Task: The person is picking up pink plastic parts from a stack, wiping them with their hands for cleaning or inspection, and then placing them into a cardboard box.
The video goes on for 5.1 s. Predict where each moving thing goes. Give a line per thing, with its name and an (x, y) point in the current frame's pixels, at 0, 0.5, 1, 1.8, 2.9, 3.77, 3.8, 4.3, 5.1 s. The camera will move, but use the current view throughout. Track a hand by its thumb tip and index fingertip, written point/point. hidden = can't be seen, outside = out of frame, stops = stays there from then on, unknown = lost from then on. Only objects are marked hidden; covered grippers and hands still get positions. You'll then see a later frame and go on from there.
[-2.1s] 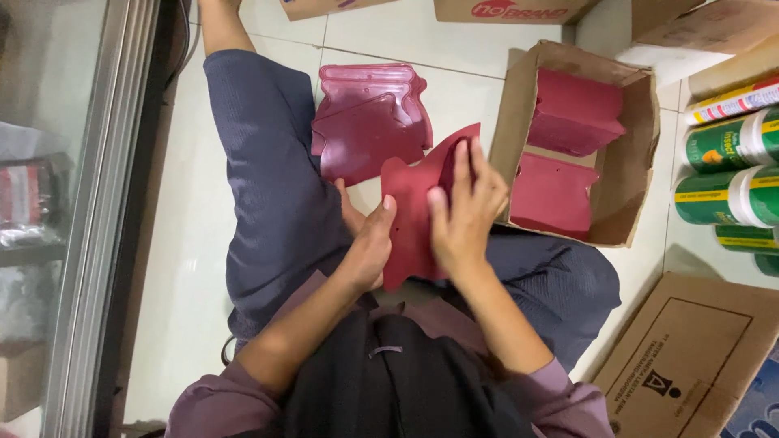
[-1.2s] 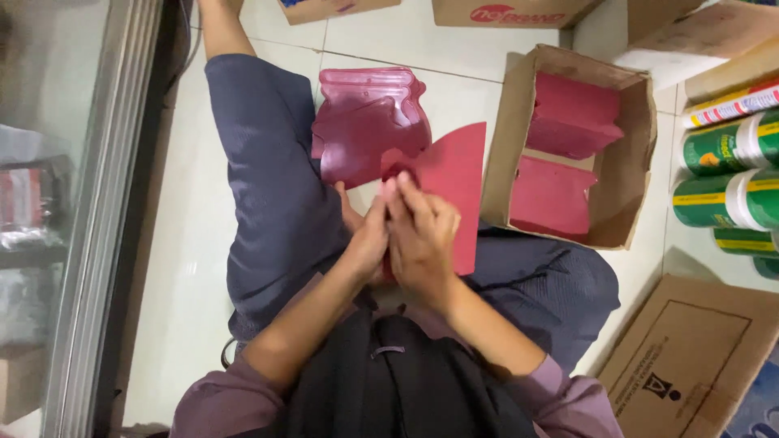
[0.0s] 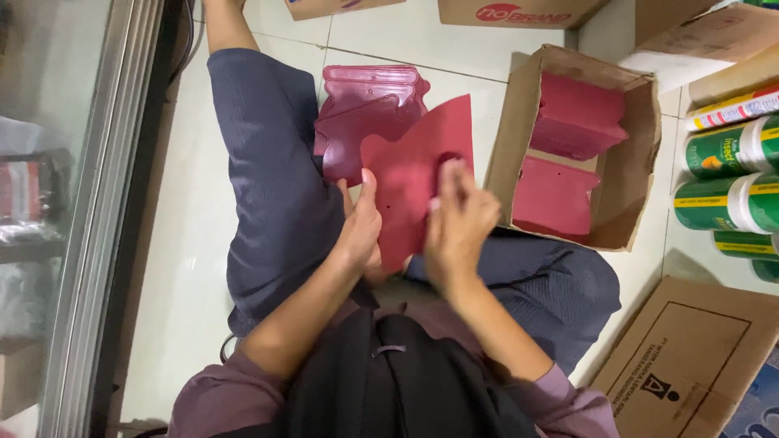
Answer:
pink plastic part: (416, 176) (403, 158) (361, 137) (617, 174) (543, 197) (555, 196) stops
pink plastic part: (353, 131) (353, 131) (353, 131) (353, 131) (411, 136) (429, 161) (431, 164) (416, 180) (428, 192)
dark red wiping cloth: (448, 168) (438, 187) (477, 194) hidden hidden (490, 157) (455, 171) (398, 160) (394, 163)
left hand: (372, 168)/(344, 180) (343, 148)/(389, 151) (291, 147)/(334, 142) (400, 170)/(381, 127) (366, 149)/(354, 113) (403, 163)/(370, 163) (407, 162)/(360, 170) (395, 181)/(378, 168) (376, 186)/(376, 180)
right hand: (436, 200)/(444, 165) (430, 217)/(434, 183) (482, 205)/(478, 188) (674, 185)/(683, 191) (547, 192)/(550, 159) (483, 168)/(496, 149) (449, 179)/(468, 157) (430, 164)/(432, 128) (389, 188)/(376, 160)

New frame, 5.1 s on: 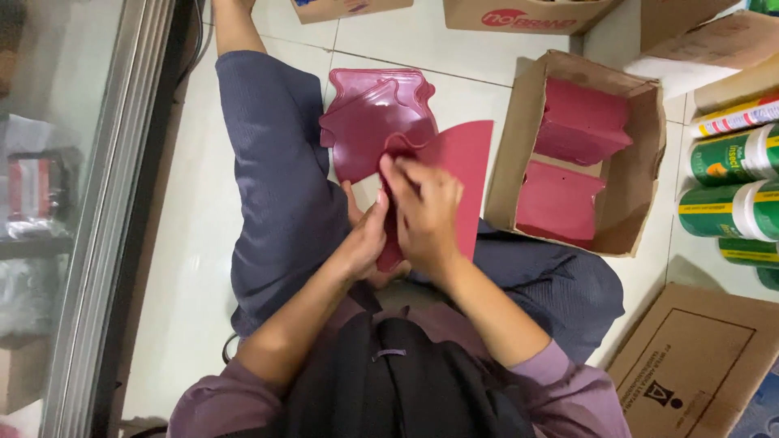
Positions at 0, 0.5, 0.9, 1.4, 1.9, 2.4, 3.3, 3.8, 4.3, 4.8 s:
pink plastic part: (441, 189) (415, 154) (414, 147) (379, 129) (445, 208) (439, 189) (442, 196) (413, 170) (392, 149) (404, 152)
dark red wiping cloth: (400, 163) (409, 189) (394, 215) (479, 217) (451, 210) (413, 200) (397, 183) (433, 178) (417, 206) (434, 225)
left hand: (383, 186)/(382, 180) (359, 168)/(390, 167) (374, 137)/(359, 163) (366, 170)/(355, 148) (379, 172)/(381, 162) (406, 196)/(352, 181) (400, 173)/(358, 169) (369, 157)/(395, 155) (329, 144)/(368, 142) (397, 181)/(400, 180)
right hand: (395, 188)/(383, 160) (407, 204)/(402, 188) (391, 243)/(374, 216) (488, 216)/(483, 198) (480, 217)/(479, 205) (397, 232)/(398, 202) (391, 211)/(387, 186) (423, 209)/(424, 178) (408, 209)/(408, 228) (427, 231)/(429, 213)

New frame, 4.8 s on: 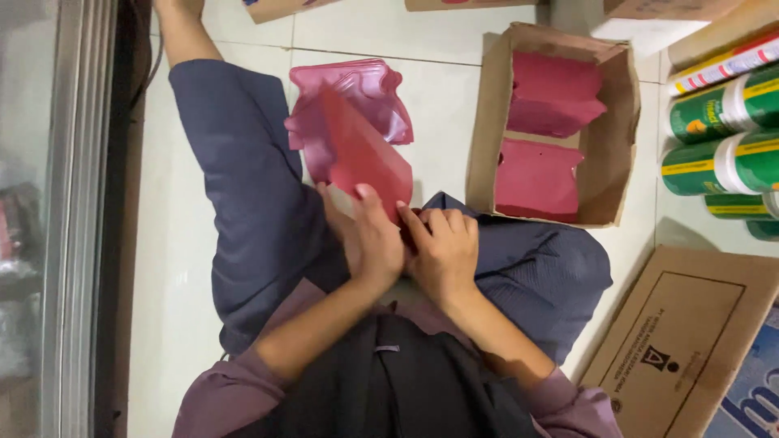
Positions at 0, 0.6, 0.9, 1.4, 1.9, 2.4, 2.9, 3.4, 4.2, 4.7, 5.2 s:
pink plastic part: (365, 152) (581, 171) (554, 165) (530, 172) (532, 169) (527, 173) (531, 179) stops
pink plastic part: (335, 125) (335, 125) (335, 125) (335, 125) (335, 125) (335, 125) (343, 127) (375, 138) (383, 196) (400, 200) (407, 180)
dark red wiping cloth: (408, 221) hidden hidden hidden hidden hidden (555, 164) (446, 180) (407, 122) (414, 134) (355, 170)
left hand: (364, 181)/(370, 178) (355, 182)/(345, 160) (355, 181)/(344, 160) (367, 190)/(353, 164) (369, 191)/(356, 165) (377, 179)/(361, 152) (338, 142)/(305, 103) (377, 141)/(346, 119) (348, 189)/(320, 185) (368, 180)/(323, 184) (325, 173)/(378, 171)
right hand: (402, 228)/(402, 210) (634, 169)/(634, 164) (593, 153)/(589, 147) (528, 172)/(536, 138) (533, 161)/(536, 139) (527, 164)/(533, 139) (531, 154)/(552, 137) (455, 153)/(453, 139) (395, 163)/(389, 123) (400, 171)/(397, 132) (357, 207)/(343, 175)

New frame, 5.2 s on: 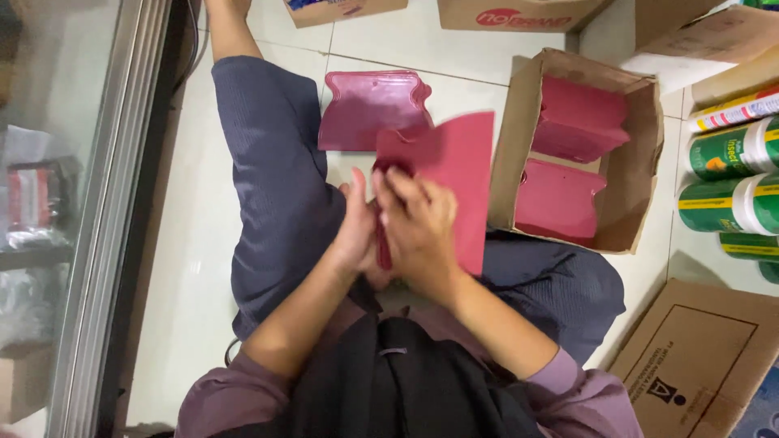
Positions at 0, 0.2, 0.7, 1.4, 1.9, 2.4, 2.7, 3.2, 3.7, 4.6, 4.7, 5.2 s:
pink plastic part: (438, 189) (416, 166) (409, 151) (440, 225) (431, 200) (423, 223) (423, 214) (441, 196) (414, 170) (381, 137) (382, 126) (598, 156)
dark red wiping cloth: (389, 174) (400, 196) (394, 218) (500, 253) (499, 195) (504, 152) (451, 150) (400, 186) (441, 185) (484, 191) hidden hidden
left hand: (360, 174)/(407, 178) (361, 152)/(402, 167) (348, 145)/(399, 155) (408, 221)/(434, 232) (387, 187)/(348, 181) (371, 202)/(374, 188) (385, 197)/(354, 183) (369, 185)/(357, 186) (365, 166)/(374, 181) (316, 150)/(350, 134) (335, 148)/(363, 127) (504, 222)/(512, 187)
right hand: (387, 210)/(378, 178) (396, 227)/(388, 203) (397, 249)/(382, 223) (479, 219)/(469, 206) (494, 202)/(506, 178) (515, 145)/(512, 118) (437, 183)/(436, 143) (392, 216)/(377, 189) (432, 198)/(428, 182) (488, 204)/(484, 185) (473, 209)/(474, 204) (662, 206)/(647, 189)

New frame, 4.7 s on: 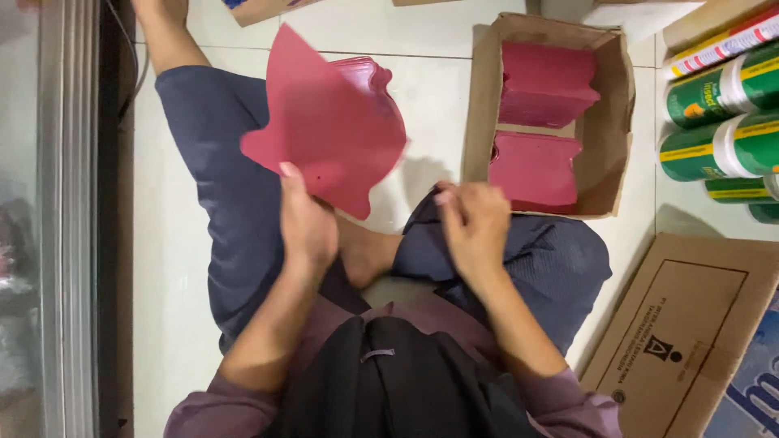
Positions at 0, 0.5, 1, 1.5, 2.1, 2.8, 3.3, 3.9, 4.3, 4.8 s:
pink plastic part: (326, 125) (563, 125) (553, 171) (530, 170) stops
pink plastic part: (337, 105) (337, 105) (337, 105) (337, 105) (337, 105) (346, 107) (378, 138) (393, 201) (382, 202) (390, 194)
dark red wiping cloth: hidden hidden hidden hidden hidden (514, 179) (506, 179) (387, 140) (402, 116) (452, 129)
left hand: (282, 156)/(311, 128) (468, 209)/(474, 171) (391, 201)/(400, 192) (398, 203)/(405, 187) (389, 180)/(383, 164) (343, 132)/(311, 78) (369, 123)/(369, 121) (357, 179)/(320, 181) (332, 187)/(307, 180) (329, 179)/(327, 176)
right hand: (442, 196)/(442, 191) (634, 168)/(617, 152) (602, 151)/(599, 150) (546, 159)/(555, 136) (527, 144)/(523, 125) (517, 159)/(521, 142) (531, 145)/(512, 135) (378, 182)/(377, 138) (384, 169)/(386, 118) (449, 143)/(470, 100)

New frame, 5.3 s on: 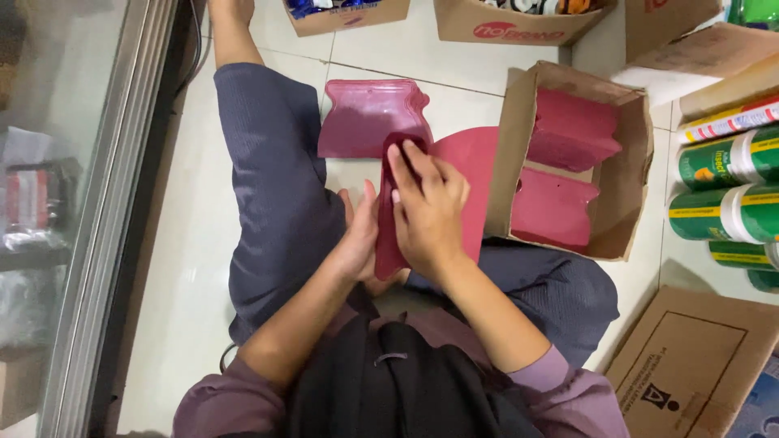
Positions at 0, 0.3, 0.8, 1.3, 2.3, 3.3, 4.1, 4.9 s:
pink plastic part: (438, 201) (417, 172) (411, 158) (395, 148) (418, 211) (432, 211) (439, 213) (432, 196)
dark red wiping cloth: (402, 150) (407, 189) (388, 228) (413, 218) (483, 239) (422, 191) (401, 181) (434, 190)
left hand: (356, 168)/(406, 177) (357, 165)/(379, 190) (353, 147)/(380, 168) (329, 151)/(373, 140) (374, 195)/(379, 185) (366, 198)/(383, 191) (366, 193)/(413, 194) (384, 175)/(421, 180)
right hand: (398, 190)/(390, 151) (408, 220)/(397, 192) (389, 269)/(378, 234) (418, 241)/(409, 227) (472, 204)/(471, 205) (405, 216)/(410, 181) (394, 208)/(388, 178) (425, 210)/(424, 181)

